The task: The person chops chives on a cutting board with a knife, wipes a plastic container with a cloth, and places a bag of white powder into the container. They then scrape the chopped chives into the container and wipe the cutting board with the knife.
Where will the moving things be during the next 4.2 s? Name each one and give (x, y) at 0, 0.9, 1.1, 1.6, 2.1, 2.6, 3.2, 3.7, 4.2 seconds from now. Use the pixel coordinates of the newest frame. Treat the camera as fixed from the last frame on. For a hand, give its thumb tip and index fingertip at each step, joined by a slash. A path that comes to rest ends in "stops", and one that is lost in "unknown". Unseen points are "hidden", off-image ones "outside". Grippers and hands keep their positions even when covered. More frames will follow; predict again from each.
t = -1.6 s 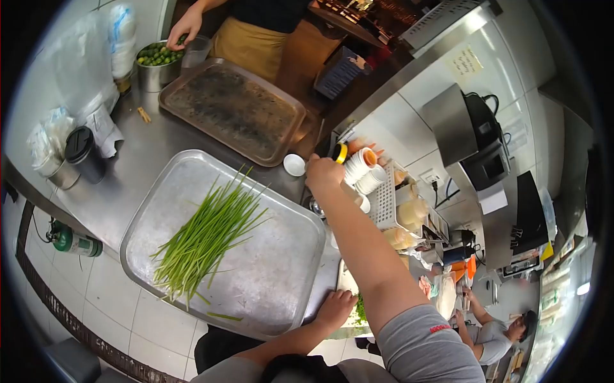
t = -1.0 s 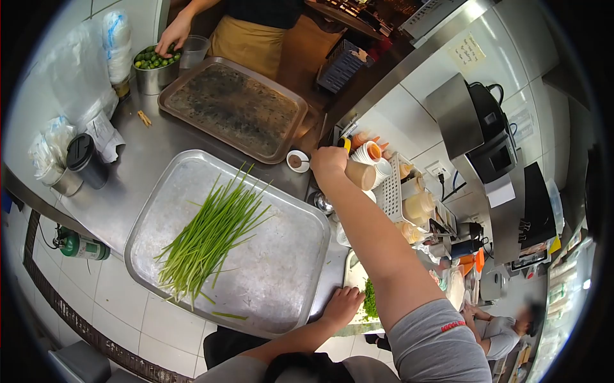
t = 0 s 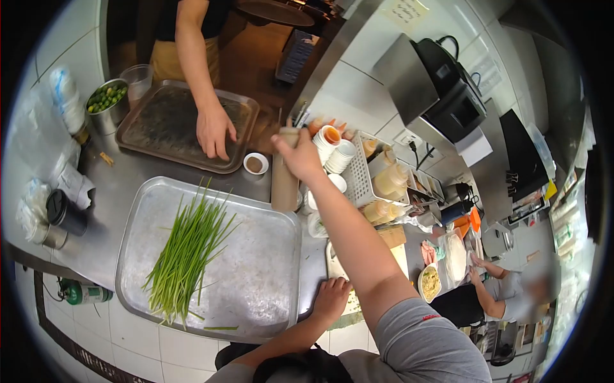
squeeze bottle of brown sauce: (285, 174) (376, 167) (394, 186) hidden hidden hidden hidden hidden hidden
knife with orange handle: hidden (386, 265) (386, 265) (382, 271) (352, 280) stops
right hand: (273, 135)/(297, 132) (379, 169)/(382, 157) (411, 250)/(409, 242) (407, 299)/(403, 279) (368, 305)/(370, 299) (366, 306)/(365, 304) (366, 306)/(364, 307) (365, 313)/(369, 310) (362, 308)/(366, 306)

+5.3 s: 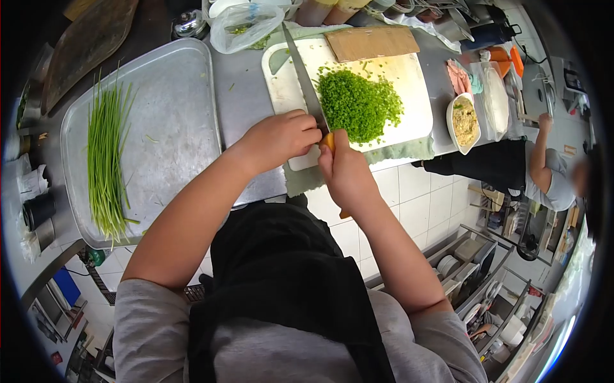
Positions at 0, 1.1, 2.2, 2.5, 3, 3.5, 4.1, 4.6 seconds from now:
knife with orange handle: (315, 107) (306, 104) (322, 113) (316, 123) (309, 119) (326, 112) (318, 115) (311, 105)
right hand: (322, 146)/(333, 145) (312, 137)/(324, 138) (336, 145)/(342, 149) (325, 156)/(336, 156) (317, 154)/(329, 154) (335, 146)/(344, 146) (326, 151)/(336, 151) (317, 142)/(326, 142)

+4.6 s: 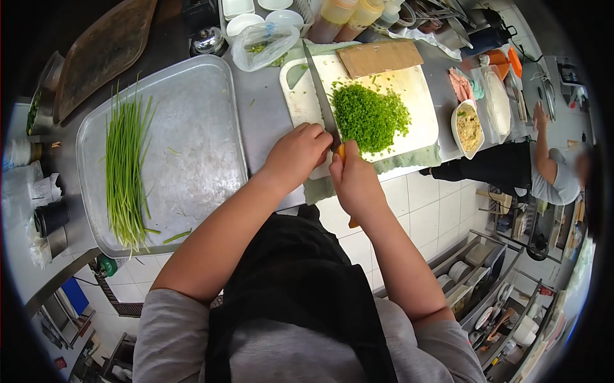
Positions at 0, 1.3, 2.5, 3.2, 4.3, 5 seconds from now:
knife with orange handle: (328, 120) (329, 131) (345, 121) (376, 119) (441, 147) (442, 151)
brown cardboard knife sheath: (380, 57) (380, 57) (380, 57) (380, 57) (383, 56) (430, 57)
left hand: (322, 152)/(322, 147) (311, 154)/(311, 148) (320, 148)/(319, 144) (426, 155)/(425, 115) (381, 69)/(375, 66) (443, 49)/(440, 45)
right hand: (335, 154)/(343, 153) (333, 164)/(341, 166) (356, 157)/(368, 147) (429, 156)/(440, 129) (471, 176)/(479, 156) (467, 184)/(474, 165)

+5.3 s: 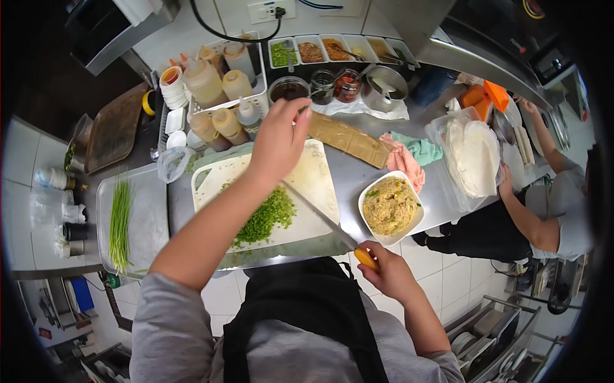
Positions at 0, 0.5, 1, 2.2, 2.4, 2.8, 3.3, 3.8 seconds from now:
knife with orange handle: (336, 230) (269, 207) (329, 202) stops
left hand: (307, 113)/(309, 99) (319, 230)/(310, 185) (218, 194)/(216, 178) (195, 218)/(192, 206) (199, 225)/(193, 206) (254, 210)/(217, 198) (481, 276)/(479, 272) (534, 307)/(532, 305)
right hand: (360, 265)/(367, 243) (314, 240)/(303, 239) (349, 250)/(351, 225) (384, 318)/(397, 310) (417, 328)/(427, 319) (453, 315)/(461, 306) (451, 322)/(453, 318) (496, 330)/(496, 328)

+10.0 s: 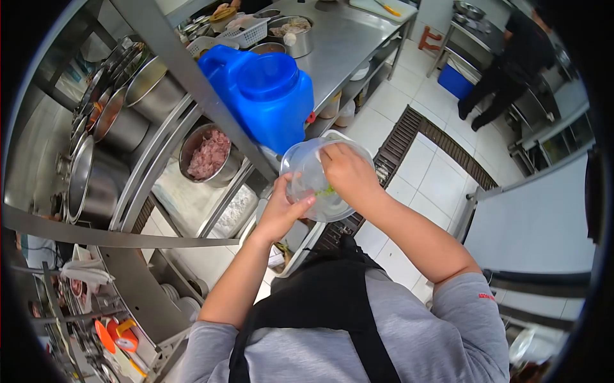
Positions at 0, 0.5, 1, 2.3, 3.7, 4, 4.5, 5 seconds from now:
clear round plastic container: (326, 179) (334, 144) (347, 141) outside outside outside hidden hidden
clear round plastic lid: (307, 176) (312, 139) (329, 134) outside hidden hidden hidden hidden
crumpled white paper towel: (324, 152) (331, 144) (358, 120) hidden hidden hidden hidden hidden
left hand: (312, 196)/(300, 175) (327, 164)/(306, 141) (344, 163)/(321, 138) outside unknown
right hand: (329, 173)/(328, 165) (340, 146)/(331, 135) (357, 140)/(356, 133) outside unknown

